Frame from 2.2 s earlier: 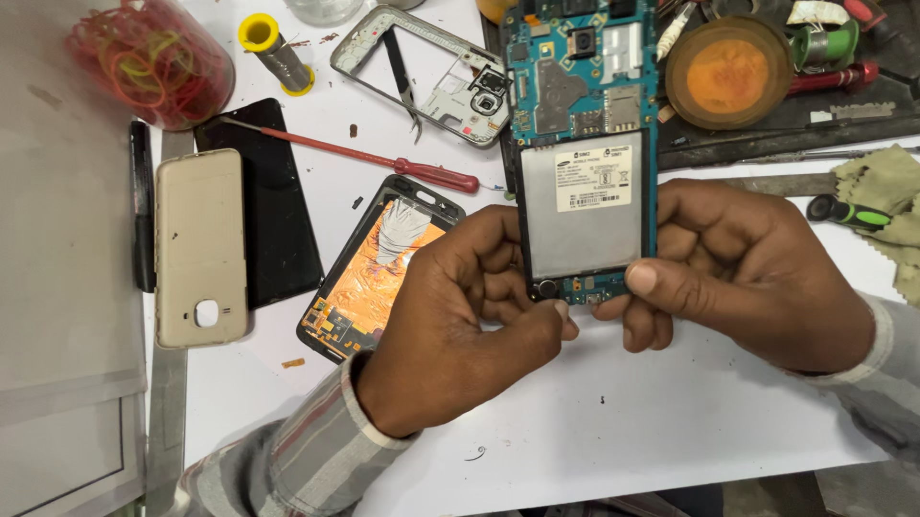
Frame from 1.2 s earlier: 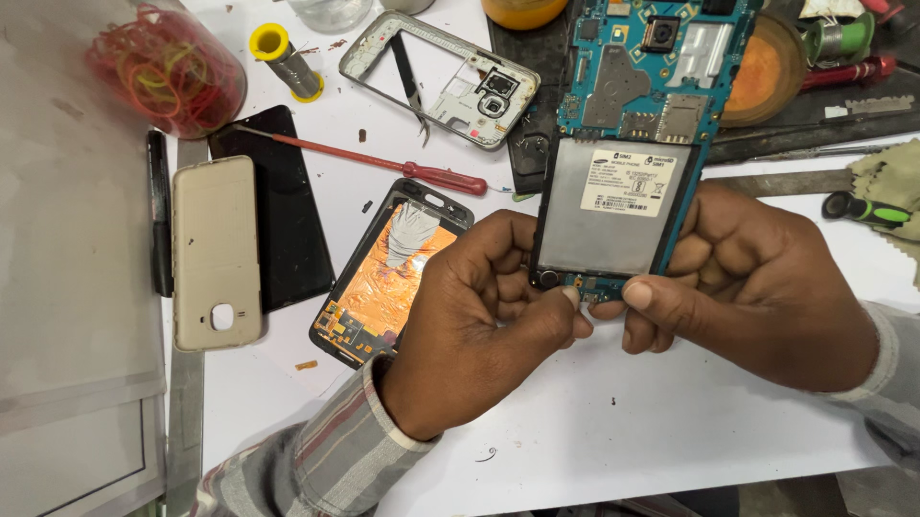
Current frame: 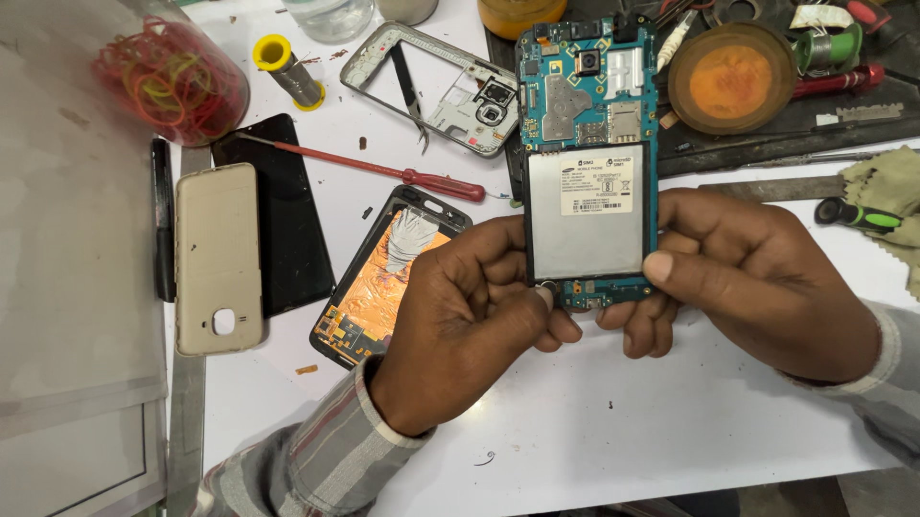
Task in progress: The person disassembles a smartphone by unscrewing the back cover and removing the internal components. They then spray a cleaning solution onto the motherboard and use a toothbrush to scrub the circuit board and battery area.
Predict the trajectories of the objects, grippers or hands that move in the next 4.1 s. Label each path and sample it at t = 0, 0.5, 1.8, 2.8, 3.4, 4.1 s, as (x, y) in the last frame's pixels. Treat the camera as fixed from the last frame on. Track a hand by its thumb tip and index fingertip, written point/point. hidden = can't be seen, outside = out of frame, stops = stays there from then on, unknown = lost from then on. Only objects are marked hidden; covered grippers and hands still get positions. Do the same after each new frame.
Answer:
phone chassis with teal motherboard: (588, 165) (571, 198) (359, 180) (449, 258) (464, 256) (495, 269)
clear spray bottle: hidden hidden outside outside (790, 463) (663, 287)
left hand: (538, 300)/(568, 236) (538, 287)/(560, 247) (255, 164)/(393, 122) (353, 210)/(523, 192) (357, 192)/(532, 197) (414, 188)/(563, 225)
right hand: (665, 261)/(617, 251) (658, 278)/(603, 252) outside outside (807, 472)/outside (616, 322)/(594, 156)

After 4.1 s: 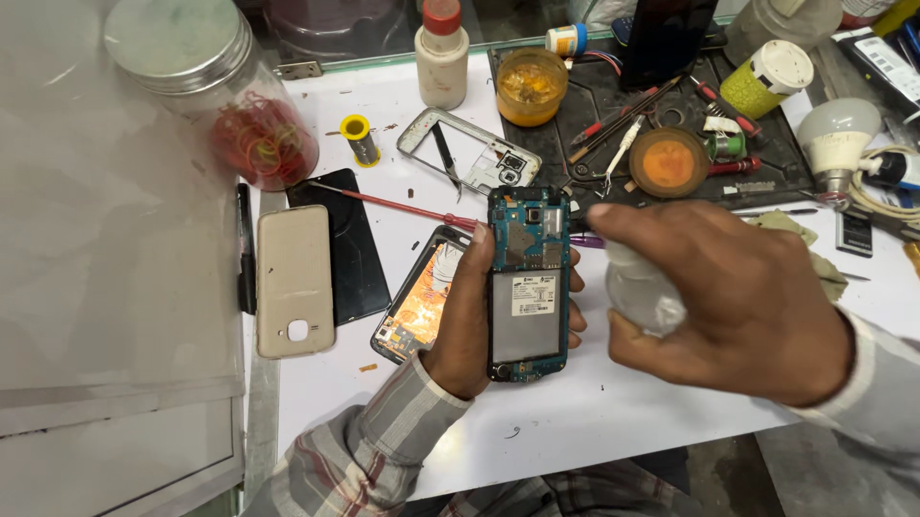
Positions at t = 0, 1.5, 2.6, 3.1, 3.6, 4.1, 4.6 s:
phone chassis with teal motherboard: (528, 283) (511, 270) (557, 322) (556, 324) (560, 320) (582, 301) (593, 312)
clear spray bottle: (644, 287) (644, 322) hidden hidden (606, 85) stops
left hand: (474, 226)/(571, 254) (443, 216)/(553, 236) (574, 321)/(582, 305) (564, 328)/(578, 312) (554, 322)/(576, 297) (552, 329)/(566, 264) (526, 317)/(513, 221)
right hand: (616, 312)/(610, 209) (616, 347)/(598, 250) unknown

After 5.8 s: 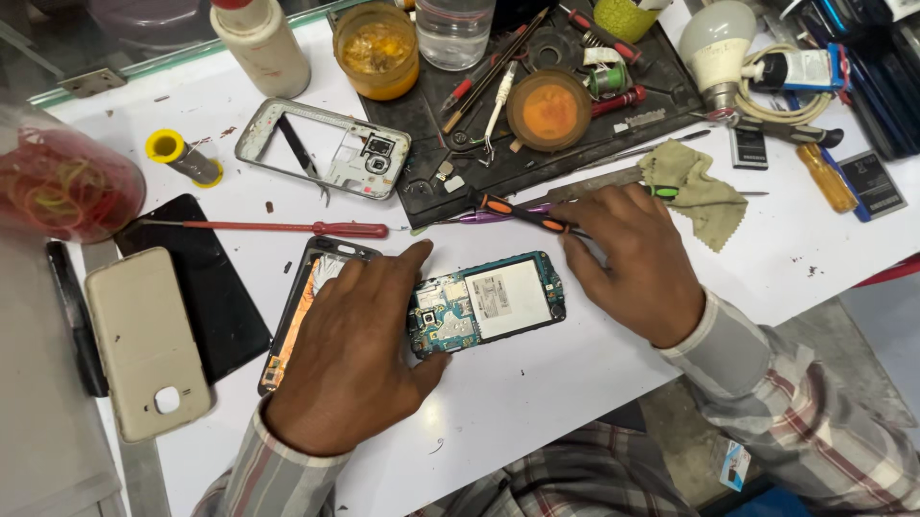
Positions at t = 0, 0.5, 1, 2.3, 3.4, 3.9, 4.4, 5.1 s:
left hand: (438, 357)/(423, 245) (383, 285)/(350, 199) (259, 263)/(169, 208) (364, 265)/(353, 236) (353, 259)/(338, 223) (357, 213)/(352, 200) (348, 210)/(359, 188) (486, 297)/(468, 247)
right hand: (567, 241)/(557, 213) (583, 227)/(572, 209) (602, 211)/(591, 205) (596, 218)/(586, 214) (587, 227)/(584, 209) (589, 231)/(584, 214) (629, 226)/(625, 205) (842, 183)/(841, 169)

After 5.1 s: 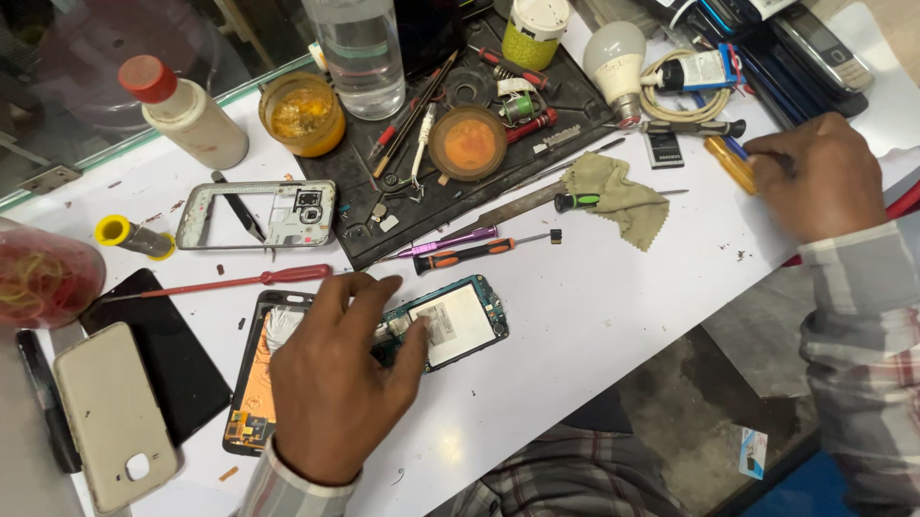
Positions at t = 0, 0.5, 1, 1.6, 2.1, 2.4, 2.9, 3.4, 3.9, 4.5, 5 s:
phone chassis with teal motherboard: (436, 327) (436, 327) (440, 327) (428, 353) stops
blue toothbrush: (733, 145) hidden hidden (585, 278) (543, 290) (566, 316) (551, 292) (547, 280) (536, 272) (541, 296) (551, 292)
left hand: (419, 327)/(396, 282) (429, 353)/(391, 270) (421, 372)/(381, 277) (423, 404)/(397, 300) (429, 396)/(401, 287) stops

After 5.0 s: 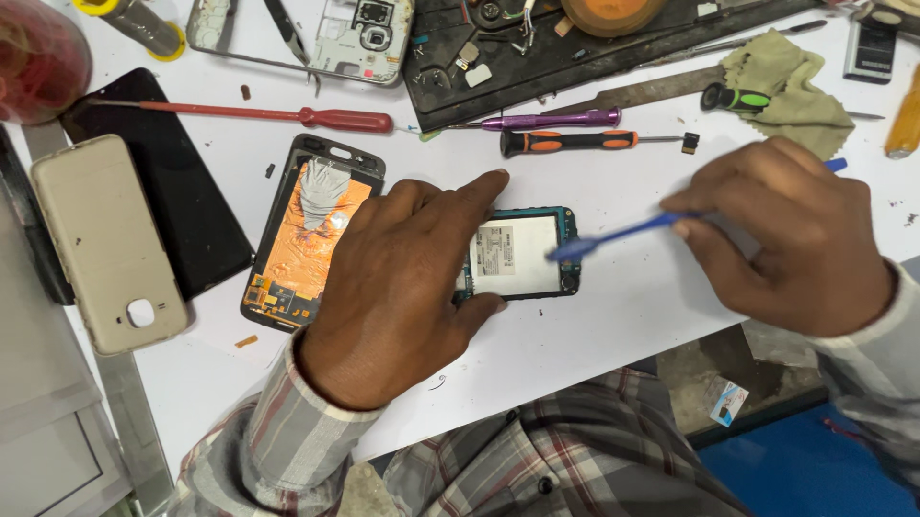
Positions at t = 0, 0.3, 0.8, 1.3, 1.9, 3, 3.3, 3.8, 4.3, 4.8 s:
phone chassis with teal motherboard: (494, 256) (497, 255) (498, 255) (500, 256) (501, 256) (533, 233) (523, 235) stops
blue toothbrush: (683, 215) (691, 227) (699, 231) (690, 210) (687, 194) (711, 225) (695, 236) (616, 248) (612, 265) (627, 244)
left hand: (491, 309)/(495, 176) (493, 308)/(497, 174) (496, 307)/(497, 168) (497, 309)/(497, 166) (496, 309)/(495, 166) (494, 299)/(448, 179) (482, 308)/(429, 188) (471, 306)/(413, 188) stops
right hand: (686, 228)/(681, 207) (691, 237)/(686, 213) (704, 240)/(697, 217) (691, 218)/(690, 200) (687, 204)/(685, 186) (720, 235)/(719, 214) (699, 246)/(690, 221) (614, 257)/(599, 234) (609, 271)/(593, 249) (620, 248)/(610, 229)

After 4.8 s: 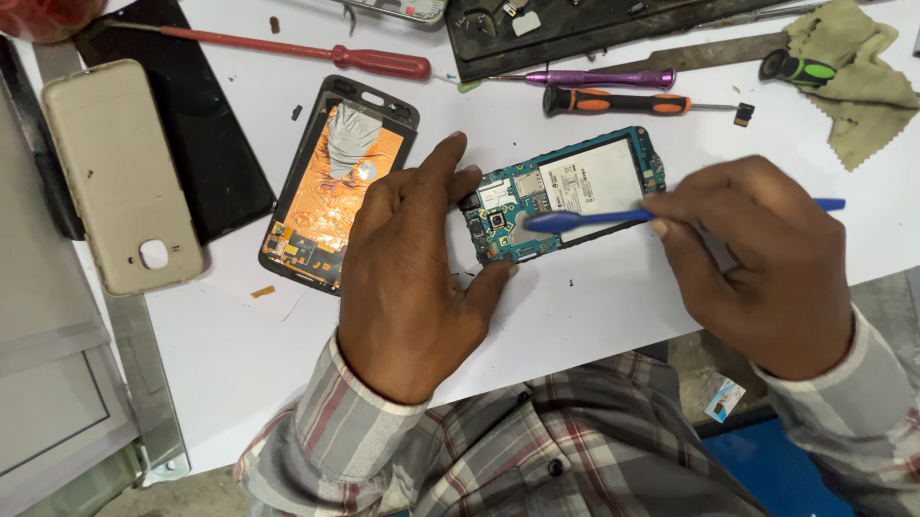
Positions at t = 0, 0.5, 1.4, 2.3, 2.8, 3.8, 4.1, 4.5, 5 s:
phone chassis with teal motherboard: (563, 197) (563, 196) (571, 179) stops
blue toothbrush: (673, 214) (669, 209) (702, 241) (660, 267) (654, 265) (657, 263) (636, 238) (686, 269) (681, 267)
left hand: (500, 269)/(453, 139) (504, 269)/(451, 135) (543, 285)/(477, 173) (522, 288)/(471, 186) (519, 286)/(467, 181) (521, 289)/(461, 182) (521, 287)/(463, 181) (524, 289)/(461, 181) (523, 289)/(455, 175)
right hand: (664, 219)/(656, 197) (658, 212)/(649, 191) (697, 257)/(691, 235) (652, 274)/(649, 253) (646, 273)/(637, 253) (650, 271)/(640, 248) (633, 251)/(622, 228) (678, 277)/(674, 254) (673, 273)/(668, 247)

